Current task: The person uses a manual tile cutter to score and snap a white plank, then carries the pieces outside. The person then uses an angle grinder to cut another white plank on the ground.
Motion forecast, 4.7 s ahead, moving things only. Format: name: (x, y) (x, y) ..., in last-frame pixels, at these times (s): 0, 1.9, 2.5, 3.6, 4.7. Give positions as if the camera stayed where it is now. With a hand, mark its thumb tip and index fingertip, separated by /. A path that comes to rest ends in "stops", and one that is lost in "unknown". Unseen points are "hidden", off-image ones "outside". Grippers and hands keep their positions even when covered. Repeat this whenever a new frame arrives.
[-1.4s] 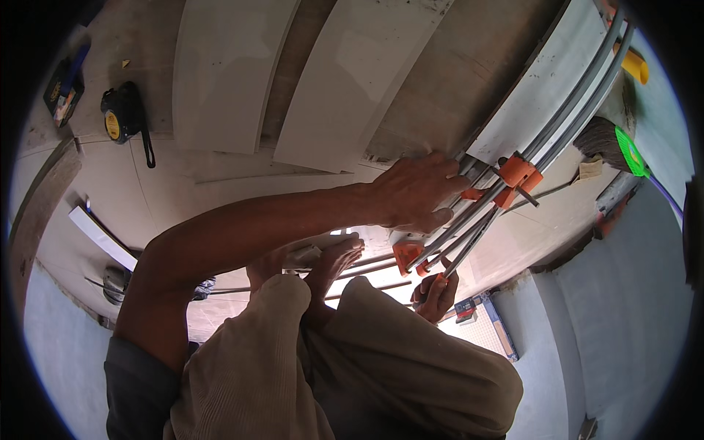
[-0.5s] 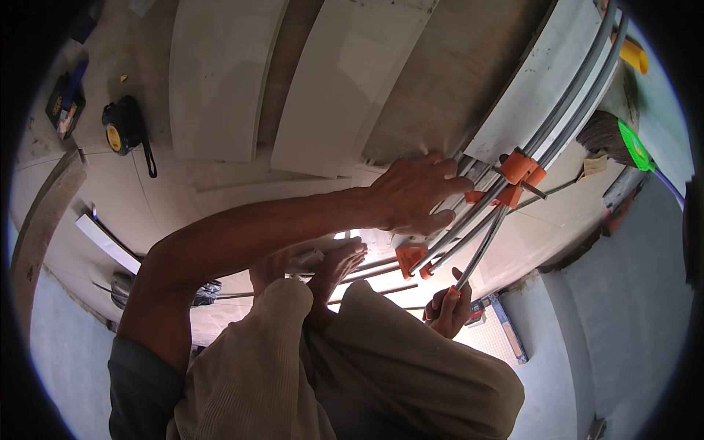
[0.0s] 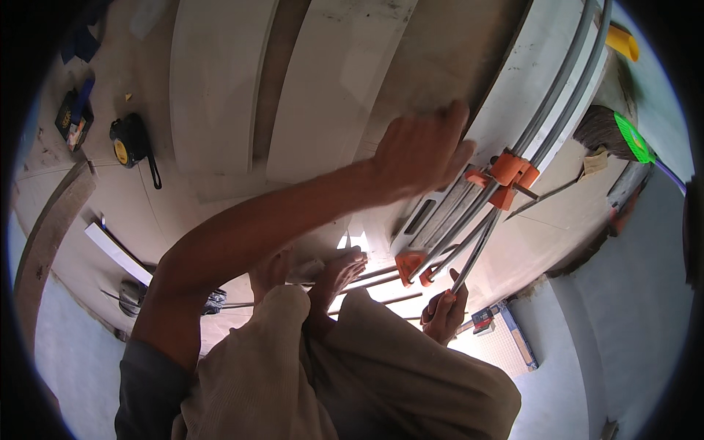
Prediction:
tile cutter lever handle with orange carriage: (479, 247) (551, 91) (580, 35) (569, 39) (575, 39)
white tile and its broken pieces: (539, 93) (539, 80) (561, 78) (546, 76) (559, 75)
left hand: (466, 154)/(451, 131) (443, 122)/(437, 107) (446, 118)/(436, 102) (455, 120)/(446, 104) (453, 124)/(444, 106)
right hand: (452, 290)/(451, 272) (533, 142)/(520, 150) (555, 67)/(549, 62) (553, 73)/(541, 72) (565, 69)/(545, 78)

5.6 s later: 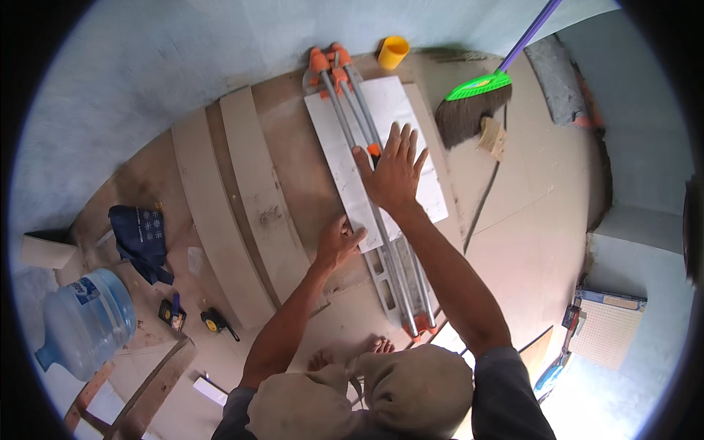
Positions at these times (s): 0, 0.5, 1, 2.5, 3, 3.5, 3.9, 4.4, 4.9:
tile cutter lever handle with orange carriage: (360, 119) (362, 119) (363, 118) (357, 116) (358, 116) (362, 102) (364, 111) (371, 112) (385, 114)
left hand: (364, 229)/(359, 223) (364, 229)/(358, 222) (364, 229)/(359, 224) (363, 225)/(358, 217) (363, 226)/(360, 219) (363, 225)/(360, 219) (365, 224)/(361, 219) (235, 185)/(201, 174) (248, 185)/(208, 173)
right hand: (355, 151)/(400, 126) (353, 151)/(398, 126) (351, 152)/(400, 128) (353, 149)/(382, 158) (359, 151)/(386, 148) (370, 134)/(388, 143) (371, 144)/(385, 154) (375, 145)/(384, 158) (394, 149)/(399, 165)

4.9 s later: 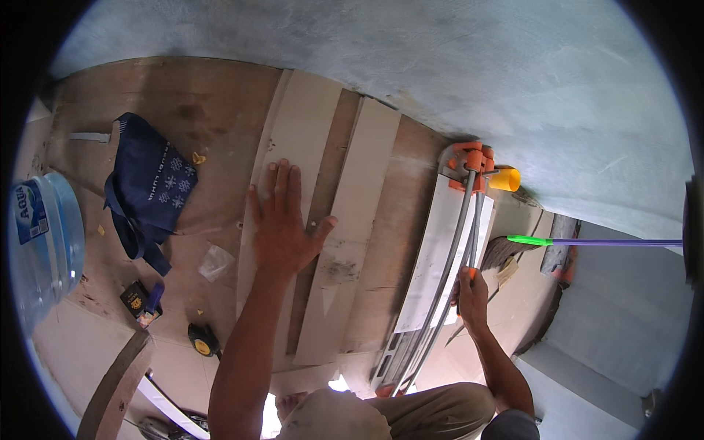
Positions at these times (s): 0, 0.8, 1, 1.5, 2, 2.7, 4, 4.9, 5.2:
tile cutter lever handle with orange carriage: (475, 233) (481, 233) (480, 231) (473, 232) (469, 229) (461, 223) (460, 306) (419, 373) (419, 373)
long white tile strip: hidden hidden hidden hidden hidden hidden (426, 277) (354, 345) (336, 351)
left hand: (331, 217)/(293, 168) (327, 218)/(294, 167) (331, 216)/(294, 168) (326, 215)/(293, 166) (320, 210)/(290, 164) (308, 202)/(284, 160) (402, 249)/(393, 250) (292, 317)/(289, 304) (278, 336)/(273, 323)
right hand: (466, 266)/(457, 277) (480, 264)/(473, 283) (476, 264)/(470, 283) (468, 262)/(460, 280) (461, 258)/(465, 261) (457, 261)/(464, 254) (459, 348)/(440, 350) (432, 338)/(430, 332) (474, 222)/(481, 218)

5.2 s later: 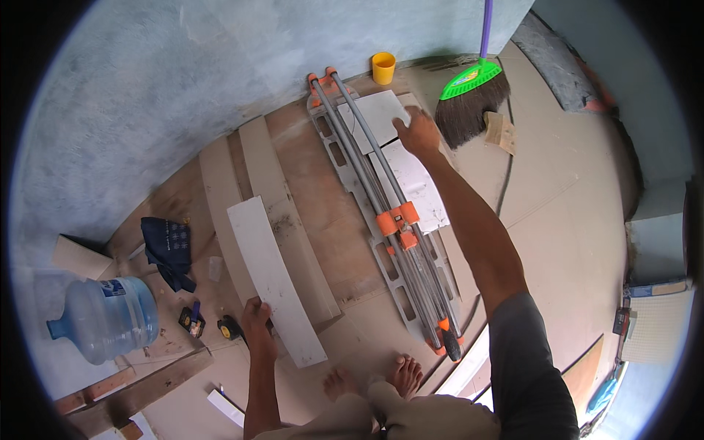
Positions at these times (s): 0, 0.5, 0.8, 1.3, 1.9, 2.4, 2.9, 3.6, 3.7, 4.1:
white tile and its broken pieces: (407, 170) (417, 162) (427, 160) (424, 180) (437, 180) (463, 162) (466, 172) (456, 193) (450, 194) (445, 197)
long white tile strip: (273, 282) (266, 292) (266, 297) (269, 299) (263, 303) (231, 341) (261, 400) (246, 388) stops
left hand: (266, 303)/(267, 298) (263, 314)/(267, 309) (258, 315)/(260, 310) (260, 314)/(262, 311) (262, 305)/(258, 311) (243, 353)/(245, 351) (265, 412)/(269, 411) (268, 372)/(254, 366) (336, 341)/(333, 330) (420, 301)/(425, 303)
right hand: (396, 118)/(408, 112) (407, 103)/(411, 108) (444, 123)/(446, 128) (433, 170)/(440, 169) (450, 163)/(447, 166) (486, 155)/(478, 156) (475, 165)/(487, 166) (479, 183)/(473, 187) (474, 184)/(468, 187) (474, 187)/(467, 191)

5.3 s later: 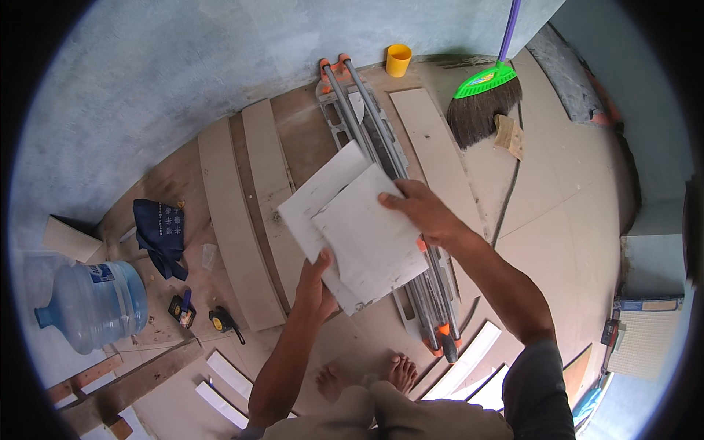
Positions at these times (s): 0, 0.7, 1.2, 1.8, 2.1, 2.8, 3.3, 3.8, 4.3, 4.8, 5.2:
white tile and its broken pieces: (354, 227) (307, 283) (312, 284) (320, 247) (384, 354) hidden hidden hidden hidden hidden hidden
left hand: (327, 247)/(334, 230) (290, 304)/(292, 292) (297, 304)/(299, 292) (277, 283)/(292, 271) (251, 400)/(282, 348) unknown
right hand: (377, 194)/(378, 196) (358, 116)/(378, 110) (393, 111)/(403, 105) (356, 291)/(365, 258) outside/(565, 327) unknown

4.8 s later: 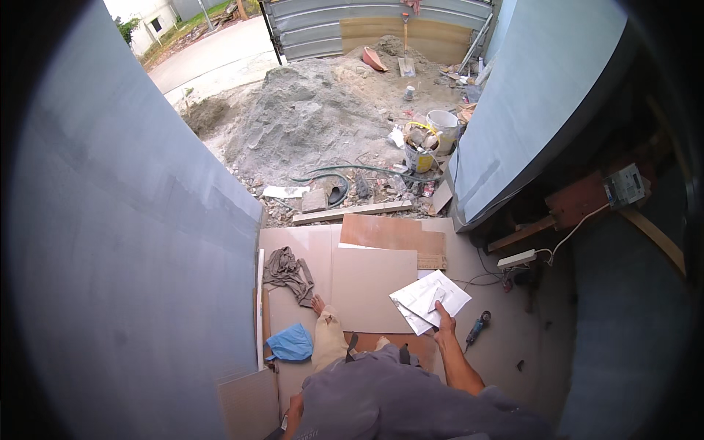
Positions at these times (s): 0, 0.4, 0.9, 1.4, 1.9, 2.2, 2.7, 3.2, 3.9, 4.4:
white tile and its broken pieces: (429, 301) (398, 257) (372, 216) (368, 155) (328, 99) (281, 86) (220, 144) (200, 215) (172, 246) hidden
left hand: (306, 384)/(307, 388) (247, 316)/(250, 321) (225, 189)/(228, 196) (248, 209)/(250, 217) (249, 166)/(251, 170) (197, 122)/(191, 121) (173, 123)/(168, 109) (175, 123)/(165, 112) (178, 138)/(165, 130) (179, 142)/(164, 134)
right hand: (435, 302)/(436, 304) (403, 253)/(409, 257) (374, 212)/(379, 222) (370, 150)/(377, 161) (329, 93)/(337, 97) (280, 82)/(287, 85) (219, 141)/(222, 140) (201, 208)/(199, 213) (170, 239)/(173, 246) (165, 243)/(157, 244)

